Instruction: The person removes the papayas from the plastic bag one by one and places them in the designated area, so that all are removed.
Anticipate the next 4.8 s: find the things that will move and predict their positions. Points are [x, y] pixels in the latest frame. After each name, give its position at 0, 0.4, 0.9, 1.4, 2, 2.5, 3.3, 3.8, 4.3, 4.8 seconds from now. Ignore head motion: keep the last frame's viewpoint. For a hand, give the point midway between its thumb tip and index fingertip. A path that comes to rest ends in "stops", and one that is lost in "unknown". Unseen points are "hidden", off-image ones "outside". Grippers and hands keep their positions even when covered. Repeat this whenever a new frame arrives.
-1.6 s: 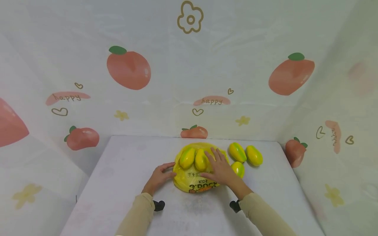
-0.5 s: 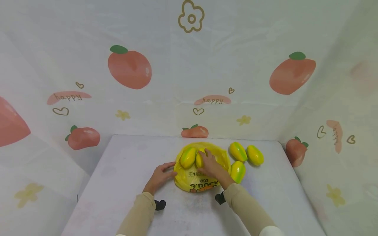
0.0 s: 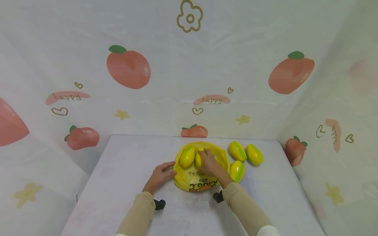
yellow papaya: [200, 159] [200, 159] [201, 158] [204, 157] [215, 154] [225, 155] [242, 161] [251, 165] [255, 171] [253, 174]
right hand: [196, 161] [196, 161] [199, 159] [202, 158] [213, 154] [222, 156] [239, 164] [249, 168] [253, 174] [251, 178]

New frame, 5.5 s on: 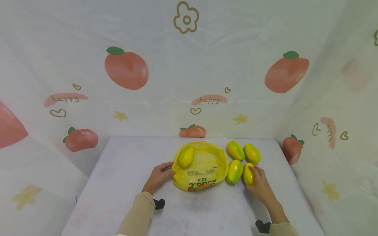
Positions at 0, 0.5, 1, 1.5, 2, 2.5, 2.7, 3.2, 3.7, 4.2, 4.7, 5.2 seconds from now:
right hand: [248, 178] [247, 176] [249, 172] [241, 164] [231, 160] [222, 159] [218, 159] [208, 160] [198, 161] [190, 162] [185, 162] [181, 161]

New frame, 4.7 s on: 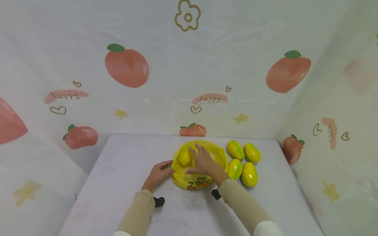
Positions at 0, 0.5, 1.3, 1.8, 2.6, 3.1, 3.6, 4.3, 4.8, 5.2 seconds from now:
yellow-green papaya: [185, 156] [185, 156] [186, 156] [186, 156] [187, 153] [192, 150] [200, 151] [213, 151] [225, 154] [235, 155]
right hand: [185, 161] [181, 160] [181, 156] [181, 157] [184, 155] [188, 153] [196, 154] [210, 153] [223, 156] [235, 157]

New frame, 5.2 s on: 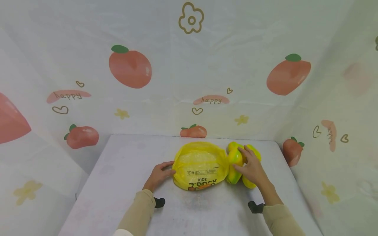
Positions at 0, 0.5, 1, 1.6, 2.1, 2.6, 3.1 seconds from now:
yellow-green papaya: [236, 156] [251, 159] [263, 164] [267, 170] stops
right hand: [235, 158] [251, 159] [263, 164] [267, 171] stops

